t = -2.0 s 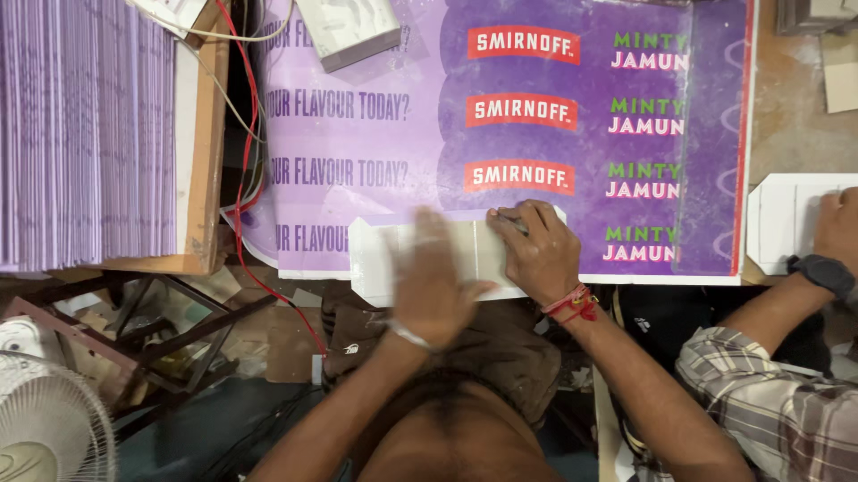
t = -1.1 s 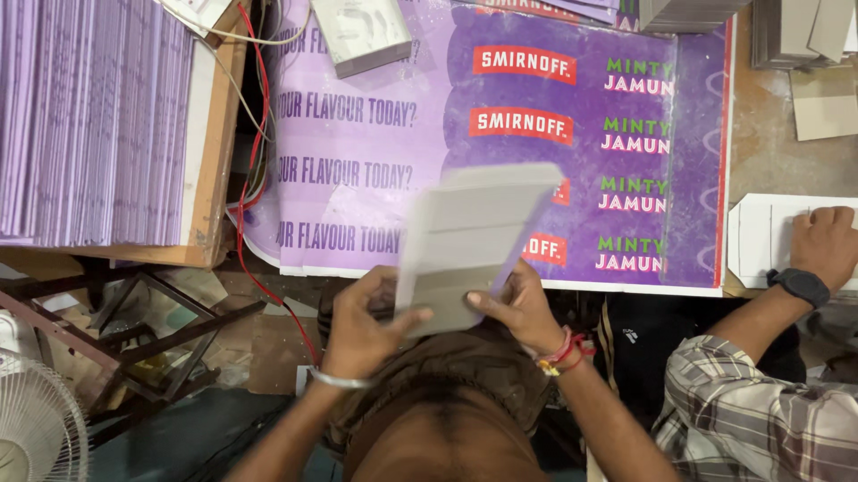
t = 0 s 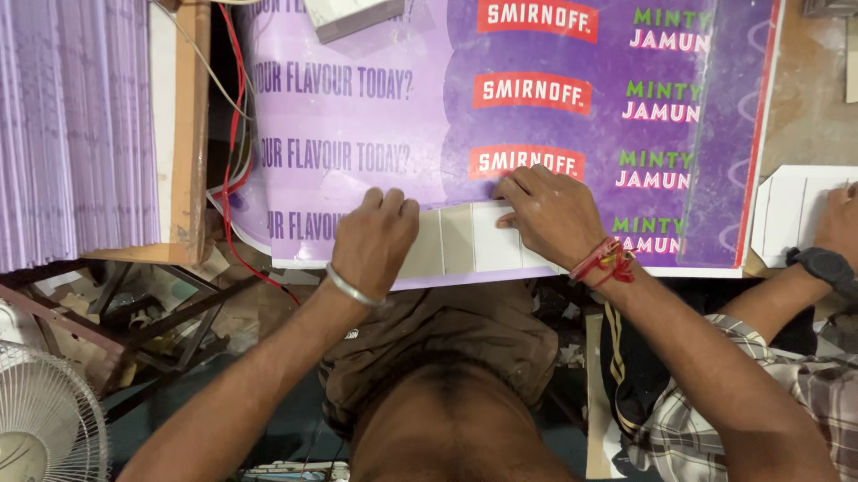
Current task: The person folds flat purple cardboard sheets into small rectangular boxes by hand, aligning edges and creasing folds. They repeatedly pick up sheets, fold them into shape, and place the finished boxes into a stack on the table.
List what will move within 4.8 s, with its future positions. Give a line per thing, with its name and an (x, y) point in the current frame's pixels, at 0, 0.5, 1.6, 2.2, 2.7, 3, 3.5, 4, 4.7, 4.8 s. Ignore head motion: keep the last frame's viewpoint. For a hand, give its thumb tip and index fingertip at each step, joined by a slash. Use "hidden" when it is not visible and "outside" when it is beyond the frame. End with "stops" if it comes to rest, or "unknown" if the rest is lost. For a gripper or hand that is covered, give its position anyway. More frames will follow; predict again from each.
purple-edged cardboard box cover: (453, 242) (455, 246) (461, 238) (474, 243) (469, 244) (469, 239) (471, 228) (485, 269) (479, 270) (478, 274)
left hand: (396, 225)/(398, 221) (519, 255)/(474, 189) (424, 240)/(418, 209) (458, 206)/(458, 123) (454, 183)/(470, 86) (452, 166)/(491, 84) (450, 147)/(489, 81) (463, 205)/(447, 173) (457, 207)/(444, 189) (487, 216)/(475, 163)
right hand: (499, 223)/(506, 198) (501, 228)/(497, 200) (494, 265)/(499, 256) (514, 182)/(541, 161) (511, 184)/(535, 159) (506, 178)/(534, 154) (514, 160)/(539, 135) (505, 205)/(547, 140) (496, 196)/(510, 182) (497, 192)/(509, 184)

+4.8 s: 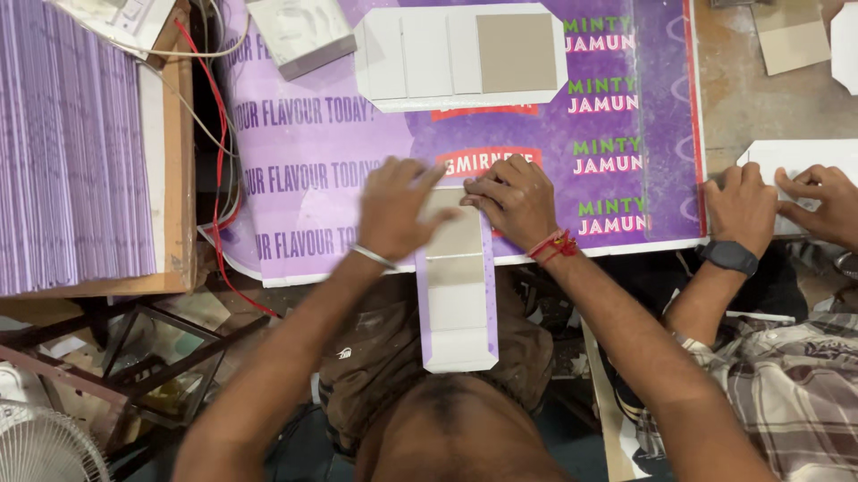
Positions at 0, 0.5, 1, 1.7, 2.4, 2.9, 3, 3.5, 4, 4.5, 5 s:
purple-edged cardboard box cover: (454, 274) (455, 272) (441, 207) (438, 249) (437, 243) (434, 251) (434, 249) (442, 250) (426, 271) (432, 282) (426, 281)
left hand: (456, 218)/(440, 170) (435, 304)/(404, 276) (430, 204)/(436, 156) (407, 191)/(400, 134) (406, 188)/(389, 122) (404, 195)/(393, 116) (404, 190)/(402, 111) (404, 189)/(412, 129) (416, 224)/(400, 188) (403, 216)/(403, 192) (462, 244)/(410, 175)
right hand: (463, 194)/(473, 186) (461, 191)/(473, 181) (520, 235)/(533, 215) (461, 196)/(477, 163) (455, 196)/(469, 165) (450, 203)/(478, 163) (453, 203)/(481, 164) (458, 192)/(477, 158) (457, 225)/(468, 151) (452, 225)/(446, 188) (455, 213)/(447, 198)

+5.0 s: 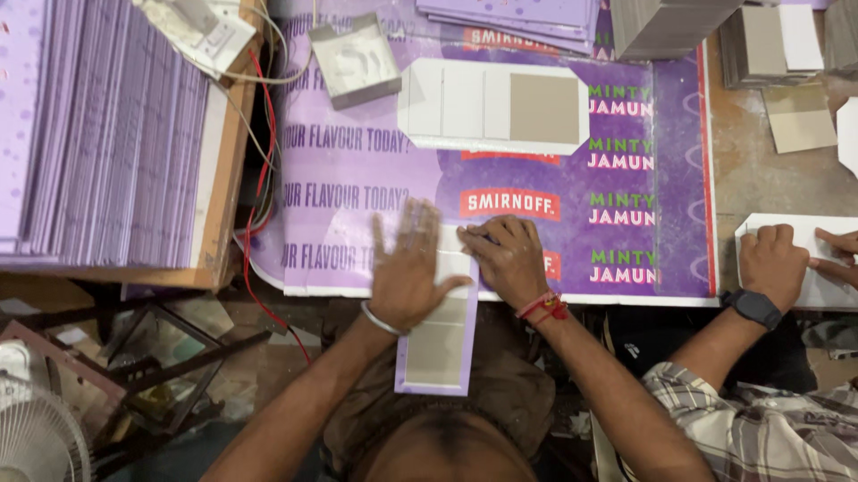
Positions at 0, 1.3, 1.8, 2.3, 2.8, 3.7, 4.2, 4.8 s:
purple-edged cardboard box cover: (438, 305) (532, 22) outside outside stops
purple-edged cardboard box cover: (492, 107) (492, 107) (492, 107) (492, 107) (471, 115) (489, 190) (466, 253) (479, 253)
left hand: (474, 274)/(431, 210) (454, 201)/(443, 189) (456, 196)/(444, 187) (454, 200)/(440, 189) (440, 192)/(426, 181) (423, 157)/(405, 146) (375, 202)/(384, 203) (339, 230)/(339, 229)
right hand: (469, 247)/(463, 232) (597, 23)/(594, 24) (532, 16)/(543, 19) (558, 22)/(552, 17) (452, 165)/(479, 103) (473, 234)/(500, 194) (464, 310)/(470, 267) (497, 297)/(477, 272)

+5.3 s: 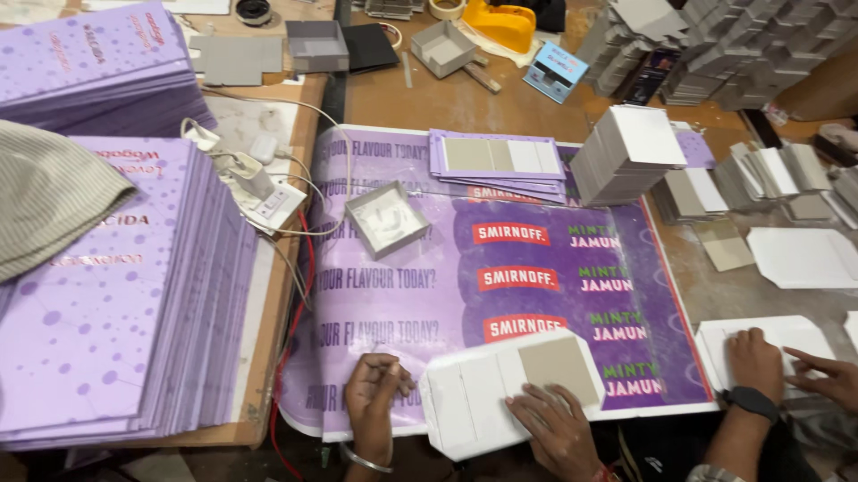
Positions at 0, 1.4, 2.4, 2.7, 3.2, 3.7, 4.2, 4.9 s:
purple-edged cardboard box cover: (511, 391) (501, 378) (475, 385) (480, 392) (484, 386) (479, 391) (463, 377) (468, 392)
left hand: (399, 365)/(399, 364) (440, 370)/(433, 329) (430, 373)/(425, 350) (454, 398)/(436, 350) (496, 401)/(438, 345) (461, 437)/(429, 415) (442, 400)/(437, 376) (461, 400)/(435, 358)
right hand: (539, 419)/(513, 398) (515, 473)/(506, 401) (512, 374)/(505, 336) (516, 369)/(510, 346) (525, 362)/(518, 345) (503, 383)/(491, 344) (571, 353)/(578, 314) (498, 371)/(490, 357)

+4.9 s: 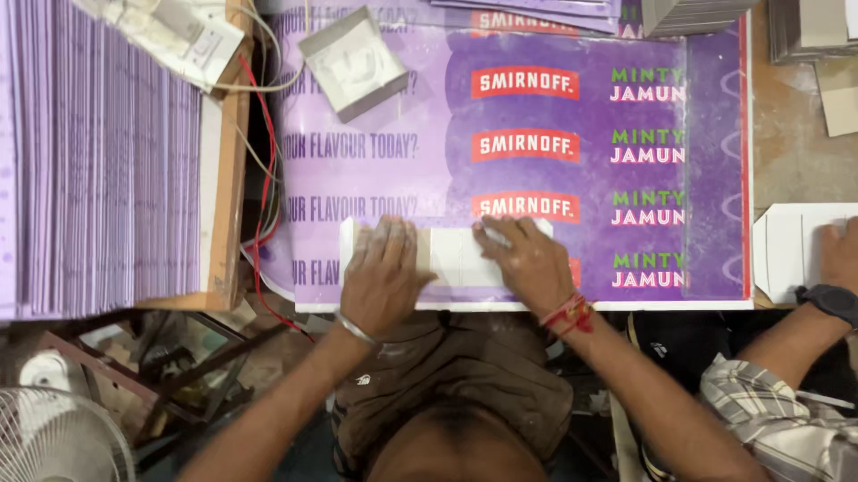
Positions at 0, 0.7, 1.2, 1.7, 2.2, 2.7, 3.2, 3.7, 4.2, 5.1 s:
purple-edged cardboard box cover: (452, 262) (457, 259) (452, 257) (442, 258) (442, 257) (444, 251) (448, 258) (444, 272) (442, 296) (451, 315)
left hand: (431, 270)/(404, 225) (474, 299)/(447, 249) (403, 211)/(382, 144) (394, 201)/(379, 116) (393, 196)/(384, 111) (394, 191)/(379, 115) (398, 196)/(393, 118) (422, 213)/(368, 162) (419, 235)/(358, 193) (474, 267)/(442, 204)
right hand: (480, 244)/(472, 228) (489, 258)/(501, 235) (458, 181)/(461, 155) (455, 185)/(463, 154) (454, 184)/(463, 157) (455, 180)/(464, 149) (460, 187)/(471, 158) (461, 203)/(476, 165) (455, 234)/(470, 161) (468, 235)/(466, 227)

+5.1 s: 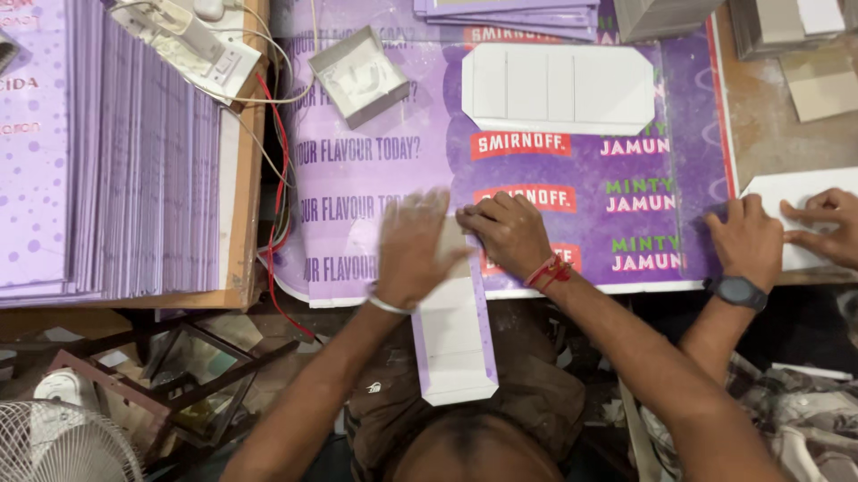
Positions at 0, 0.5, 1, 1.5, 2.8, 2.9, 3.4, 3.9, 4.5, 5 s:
purple-edged cardboard box cover: (450, 301) (448, 297) (478, 223) (478, 263) (467, 261) (468, 259) (473, 281) (456, 291) (457, 293) (499, 243)
left hand: (470, 253)/(439, 195) (444, 336)/(401, 294) (487, 261)/(478, 200) (441, 240)/(433, 208) (425, 195)/(451, 143) (426, 198)/(448, 148) (449, 217)/(431, 183) (426, 228)/(426, 223) (434, 292)/(402, 261) (462, 245)/(458, 216)
right hand: (464, 225)/(462, 217) (458, 229)/(472, 210) (506, 312)/(506, 304) (513, 235)/(519, 222) (494, 195)/(500, 179) (495, 196)/(503, 180) (495, 225)/(513, 187) (481, 226)/(483, 214) (487, 236)/(483, 217) (537, 223)/(527, 215)

